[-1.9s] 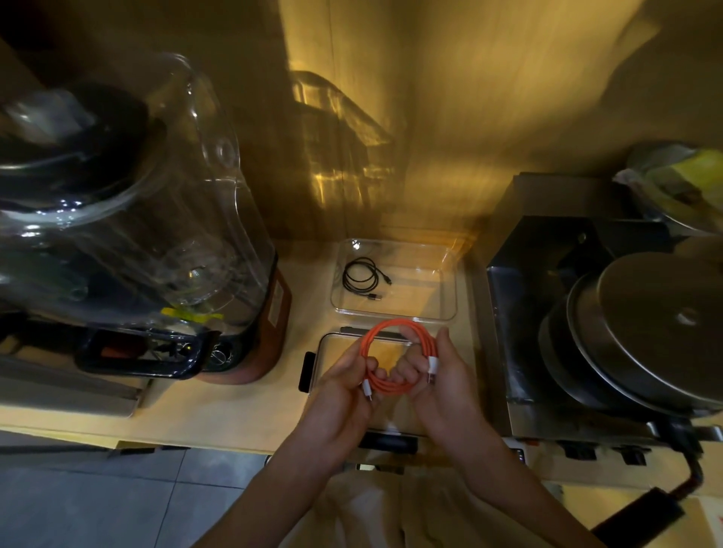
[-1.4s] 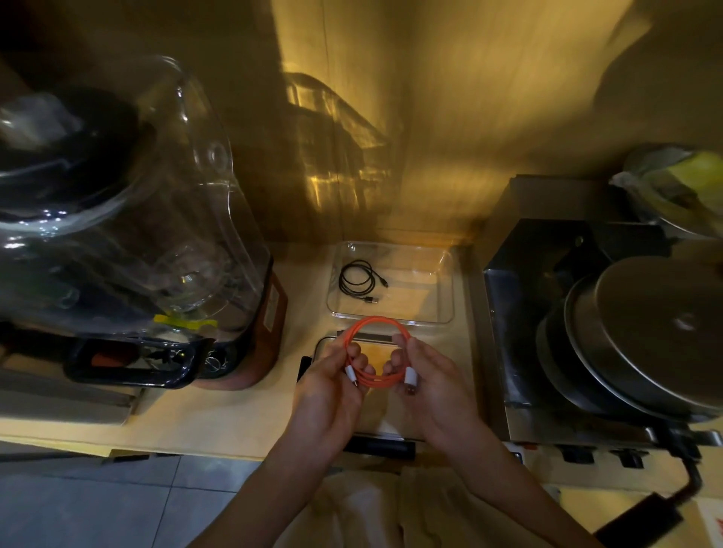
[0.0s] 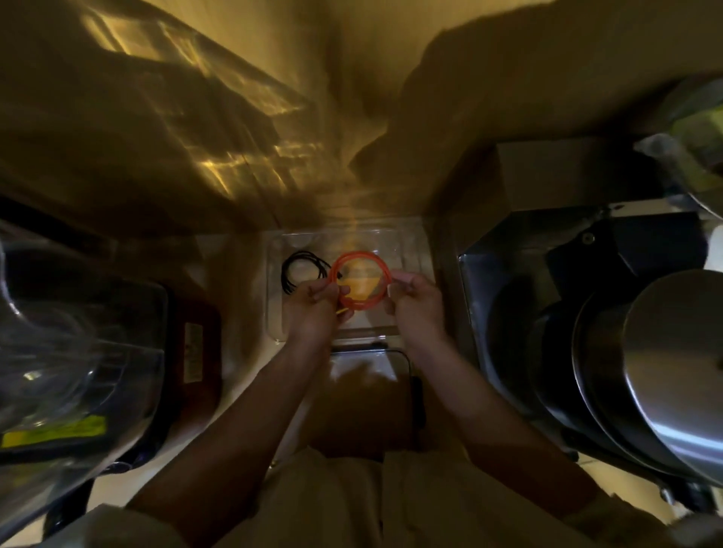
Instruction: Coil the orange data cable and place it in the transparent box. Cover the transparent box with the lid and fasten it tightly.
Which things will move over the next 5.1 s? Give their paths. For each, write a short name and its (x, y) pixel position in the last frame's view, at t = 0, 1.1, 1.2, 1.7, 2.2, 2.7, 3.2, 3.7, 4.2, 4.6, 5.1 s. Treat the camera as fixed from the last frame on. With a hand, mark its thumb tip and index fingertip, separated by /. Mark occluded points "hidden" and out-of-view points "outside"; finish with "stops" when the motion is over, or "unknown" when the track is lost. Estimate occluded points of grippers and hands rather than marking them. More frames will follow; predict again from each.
orange data cable: (360, 280) (376, 272) (375, 272) (376, 273) (375, 276) (374, 282) stops
left hand: (332, 288)/(333, 283) (356, 295)/(364, 290) (354, 296)/(365, 289) (353, 300)/(363, 288) (342, 293)/(354, 283) (334, 294)/(344, 290) (300, 371)/(308, 367) (269, 435)/(259, 414) (271, 447)/(277, 430) (266, 456)/(267, 432) (235, 478)/(248, 451)
right hand: (393, 286)/(385, 275) (375, 287)/(396, 261) (373, 291)/(393, 265) (376, 298)/(387, 278) (374, 301)/(373, 290) (372, 312)/(374, 300) (385, 371)/(381, 346) (404, 428)/(406, 419) (407, 439)/(403, 419) (408, 445)/(398, 427) (418, 436)/(412, 415)

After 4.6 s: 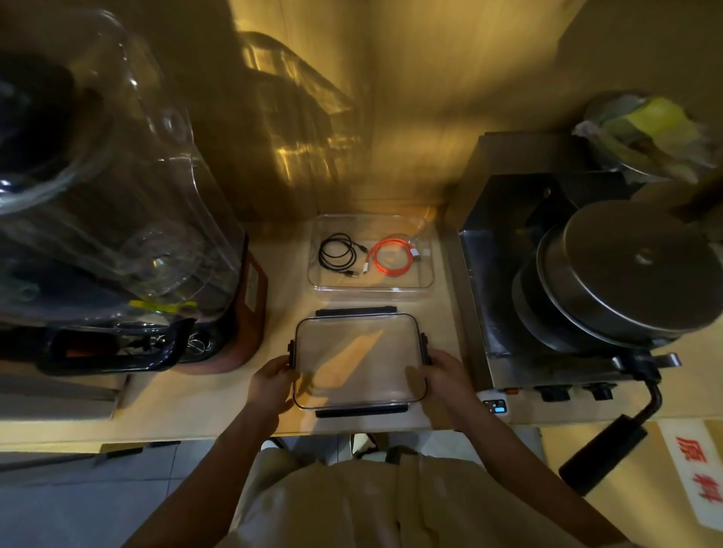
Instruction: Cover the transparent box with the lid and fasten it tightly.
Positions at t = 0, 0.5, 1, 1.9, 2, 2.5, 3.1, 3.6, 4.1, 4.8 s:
clear lid with black latches: (359, 360) (357, 359) (355, 343) (368, 281) (368, 276) (372, 258) (371, 248) (371, 252) (371, 270) (368, 286)
transparent box: (371, 253) (371, 253) (371, 253) (371, 253) (371, 253) (371, 253) (371, 253) (371, 253) (371, 265) (368, 281)
left hand: (298, 377)/(301, 359) (273, 386)/(286, 366) (272, 369)/(278, 350) (291, 298)/(294, 281) (291, 291)/(295, 276) (301, 267)/(300, 252) (306, 252)/(310, 234) (308, 251)/(314, 232) (313, 262)/(303, 271) (308, 282)/(300, 280)
right hand: (417, 371)/(409, 357) (425, 359)/(420, 345) (432, 347)/(423, 332) (438, 287)/(432, 272) (437, 281)/(431, 266) (441, 263)/(436, 251) (440, 254)/(436, 238) (438, 252)/(434, 241) (427, 264)/(434, 262) (428, 276)/(431, 274)

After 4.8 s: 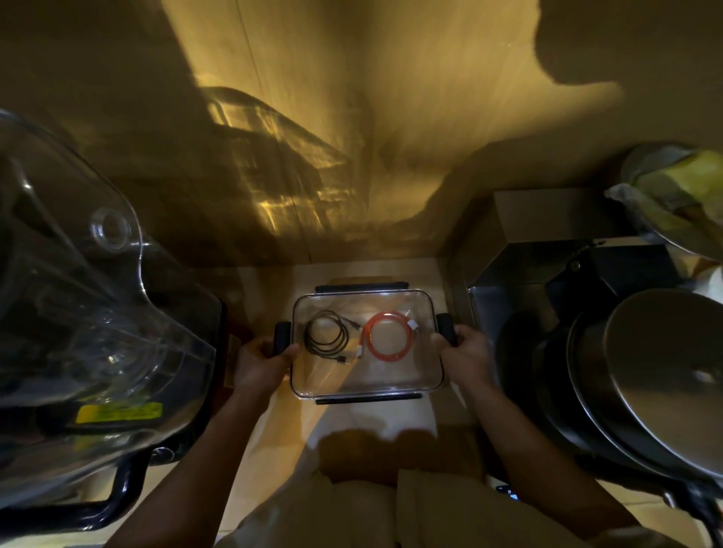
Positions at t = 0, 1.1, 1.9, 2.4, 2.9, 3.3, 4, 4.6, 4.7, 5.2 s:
left hand: (298, 346)/(289, 344) (292, 353)/(296, 355) (362, 405)/(343, 337) (360, 399)/(343, 338) (326, 395)/(343, 335) (322, 400)/(341, 335) (374, 402)/(345, 333) (353, 309)/(339, 280) stops
right hand: (433, 338)/(436, 336) (438, 352)/(431, 350) (376, 402)/(391, 331) (375, 398)/(394, 330) (400, 390)/(394, 330) (405, 393)/(399, 330) (370, 401)/(389, 328) (373, 309)/(384, 273) stops

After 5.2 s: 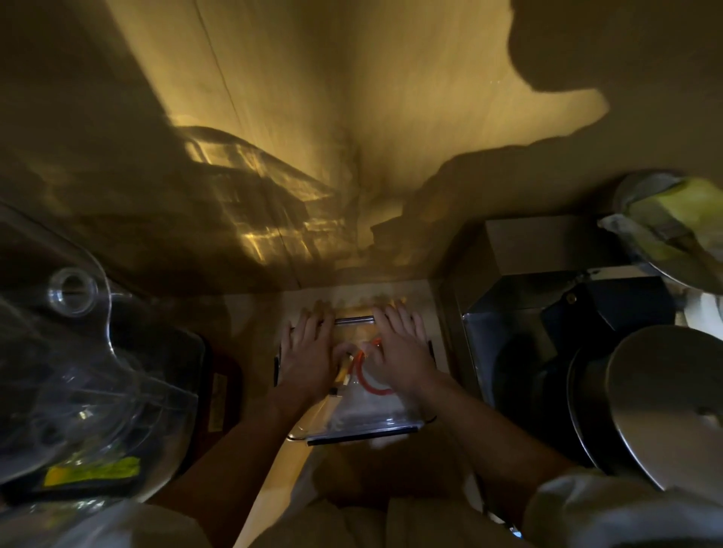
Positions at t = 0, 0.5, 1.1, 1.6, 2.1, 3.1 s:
orange data cable: (378, 367) (378, 367) (378, 367) (378, 367) (381, 362) (373, 323)
clear lid with black latches: (356, 379) (355, 387) (357, 391) (356, 395) (358, 383) (349, 337)
transparent box: (356, 377) (356, 377) (356, 377) (354, 385) (356, 374) (347, 332)
left hand: (347, 339)/(331, 309) (339, 400)/(335, 368) (340, 437)/(342, 400) (328, 469)/(336, 443) (334, 465)/(338, 416) (323, 423)/(328, 368)
right hand: (363, 339)/(375, 302) (381, 411)/(386, 359) (403, 446)/(392, 401) (408, 466)/(405, 425) (406, 457)/(407, 405) (406, 408)/(399, 357)

